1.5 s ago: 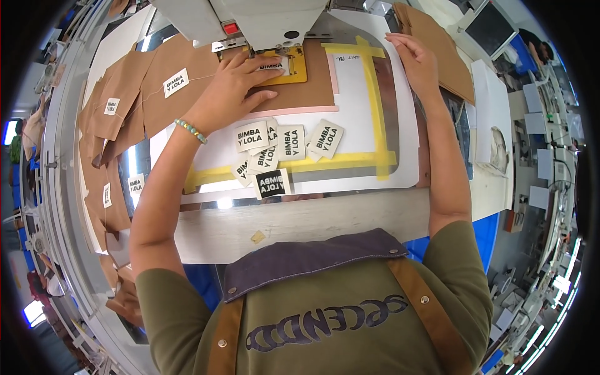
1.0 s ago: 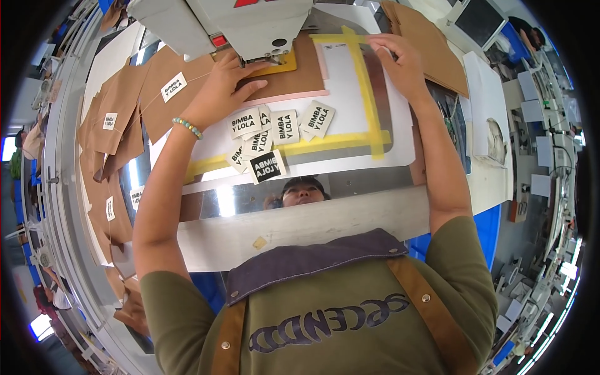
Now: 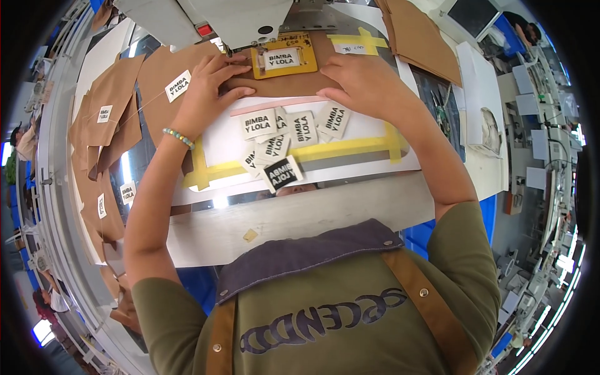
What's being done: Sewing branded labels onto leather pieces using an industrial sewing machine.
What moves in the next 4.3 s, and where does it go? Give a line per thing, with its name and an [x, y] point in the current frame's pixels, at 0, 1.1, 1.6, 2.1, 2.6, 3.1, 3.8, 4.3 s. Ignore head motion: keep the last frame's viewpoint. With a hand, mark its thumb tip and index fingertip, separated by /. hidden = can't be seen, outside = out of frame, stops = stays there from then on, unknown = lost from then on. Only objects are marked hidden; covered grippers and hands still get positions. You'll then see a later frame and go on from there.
brown leather piece with label: [279, 69] [180, 79] [177, 85] stops
brown leather piece: hidden [418, 34] [417, 30] [410, 23] [331, 60] [332, 62] [286, 74] [282, 76]
left hand: [244, 89]/[244, 67] [158, 113]/[161, 87] [232, 118]/[241, 97] [248, 117]/[259, 94] [286, 105]/[295, 94] [282, 109]/[290, 101] [229, 114]/[237, 92] [232, 126]/[240, 103]
right hand: [324, 91]/[329, 78] [412, 55]/[411, 49] [416, 51]/[414, 50] [398, 40]/[394, 36] [332, 112]/[325, 103] [390, 75]/[377, 61] [349, 95]/[333, 68] [343, 111]/[332, 75]

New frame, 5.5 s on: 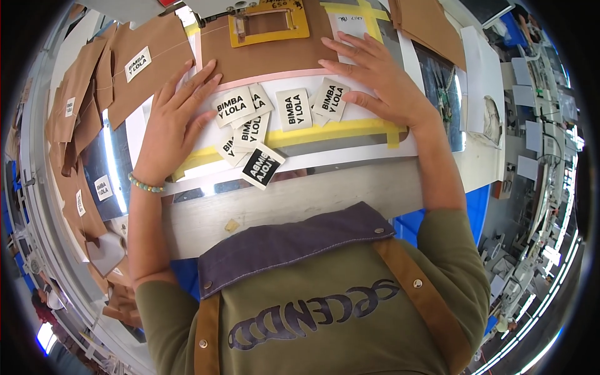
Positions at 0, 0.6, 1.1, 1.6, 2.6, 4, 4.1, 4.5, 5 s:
BIMBA Y LOLA label with black back: [262, 166] [262, 166] [264, 146] [264, 114] [255, 102] [262, 29] stops
pile of white BIMBA Y LOLA labels: [250, 119] [250, 119] [279, 123] [267, 116] stops
left hand: [211, 111]/[218, 76] [208, 112]/[209, 75] [277, 173]/[277, 90] [257, 129]/[247, 87] [254, 101]/[261, 90] [258, 74]/[258, 35] [257, 72]/[256, 36] [240, 64]/[246, 38] [229, 69]/[233, 36]
right hand: [339, 99]/[322, 65] [343, 90]/[327, 62] [312, 121]/[304, 91] [290, 119]/[298, 115] [279, 92]/[287, 79] [290, 42]/[278, 34] [295, 42]/[280, 33] [307, 41]/[283, 31] [290, 44]/[260, 35]

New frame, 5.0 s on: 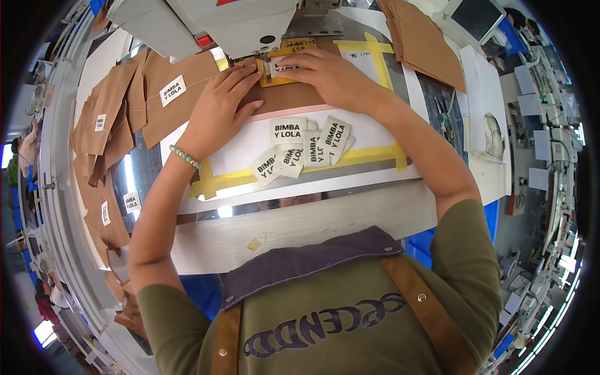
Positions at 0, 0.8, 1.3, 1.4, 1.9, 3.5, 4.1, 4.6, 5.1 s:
brown leather piece: [284, 82] [284, 82] [284, 82] [284, 82] [284, 82] [284, 82] [254, 76] [286, 78] [189, 93]
BIMBA Y LOLA label with black back: [285, 67] [283, 59] [284, 56] [284, 56] [284, 56] [284, 56] [284, 56] [284, 69] [175, 97]
left hand: [255, 103]/[258, 73] [238, 108]/[241, 82] [235, 109]/[237, 83] [237, 107]/[240, 79] [246, 99]/[253, 72] [245, 86]/[245, 62] [218, 99]/[218, 66] [240, 96]/[241, 88] [151, 134]/[151, 130]
right hand: [307, 81]/[281, 72] [303, 69]/[282, 64] [329, 56]/[308, 48] [354, 47]/[338, 36] [379, 34]/[366, 26] [348, 51]/[338, 40] [310, 88]/[302, 70] [324, 106]/[334, 92] [379, 81]/[380, 75]

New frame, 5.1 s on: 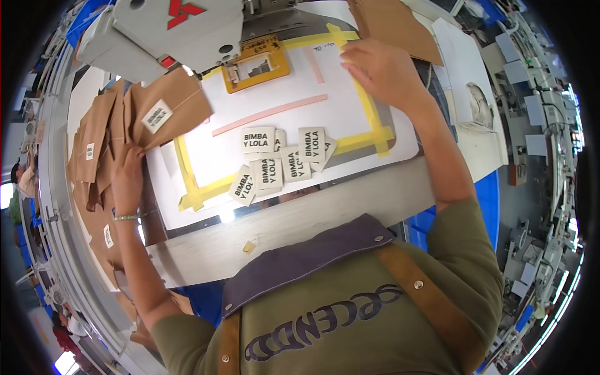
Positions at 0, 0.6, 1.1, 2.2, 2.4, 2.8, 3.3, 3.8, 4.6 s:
brown leather piece: [169, 111] [169, 104] [158, 103] stops
brown leather piece: [394, 28] [389, 21] [384, 22] [251, 82] [253, 87] [256, 88] stops
BIMBA Y LOLA label with black back: [157, 116] [162, 106] [151, 100] stops
left hand: [140, 154]/[140, 150] [177, 137]/[173, 106] [155, 124]/[156, 104] [214, 132]/[215, 111] [216, 150]/[216, 122] [217, 146]/[213, 114] [218, 149]/[217, 118] [222, 154]/[219, 123] [229, 161]/[216, 118]
right hand: [348, 68]/[349, 62] [388, 43]/[385, 36] [395, 20]/[392, 12] [316, 109]/[309, 79] [321, 119]/[310, 83] [329, 111]/[314, 76] [326, 121]/[309, 91] [328, 121]/[310, 91] [329, 137]/[307, 110]

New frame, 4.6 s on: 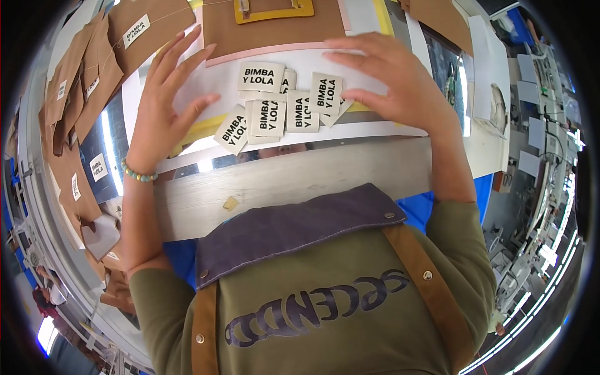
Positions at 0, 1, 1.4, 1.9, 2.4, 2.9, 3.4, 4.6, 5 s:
white BIMBA Y LOLA label: [326, 94] [306, 60] [271, 54] outside outside outside outside outside outside
left hand: [219, 99]/[213, 45] [272, 71]/[278, 40] [253, 38]/[264, 35] [231, 37]/[231, 14] [258, 51]/[256, 9] [252, 41]/[253, 11] [236, 48]/[241, 20] [222, 59]/[225, 35] [223, 46]/[228, 12]
right hand: [348, 91]/[329, 54] [311, 60]/[324, 56] [299, 71]/[293, 47] [296, 13]/[288, 7] [299, 20]/[287, 11] [298, 16]/[275, 4] [292, 14]/[266, 9] [293, 8]/outside outside

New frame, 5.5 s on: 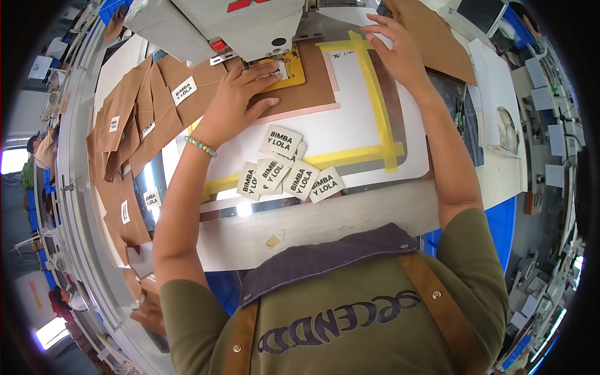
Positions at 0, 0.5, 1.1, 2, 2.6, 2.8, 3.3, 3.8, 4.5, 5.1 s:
brown leather piece: [278, 84] [278, 84] [278, 84] [271, 78] [298, 77] [287, 91] [201, 98] [210, 102] stops
white BIMBA Y LOLA label: [273, 71] [273, 71] [273, 71] [273, 71] [296, 69] [286, 90] [191, 98] [201, 99] stops
pair of white BIMBA Y LOLA labels: [313, 183] [313, 183] [313, 183] [313, 183] [313, 183] [313, 183] [313, 183] [329, 227] [323, 145] hidden
pile of white BIMBA Y LOLA labels: [272, 163] [272, 163] [272, 163] [272, 163] [272, 163] [272, 163] [272, 163] [317, 174] [301, 166] [324, 152]
left hand: [271, 101]/[277, 77] [271, 101]/[278, 77] [270, 93]/[275, 73] [236, 104]/[236, 73] [261, 97]/[265, 87] [251, 125]/[261, 110] [155, 142]/[166, 117] [317, 182]/[329, 142] [314, 179]/[323, 105] [321, 181]/[334, 122]
right hand: [371, 38]/[363, 29] [369, 38]/[361, 30] [368, 41]/[362, 34] [317, 87]/[311, 69] [326, 109]/[328, 92] [323, 111]/[315, 103] [351, 206]/[341, 193] [345, 227]/[338, 220] [335, 162]/[329, 149] [420, 69]/[418, 55]

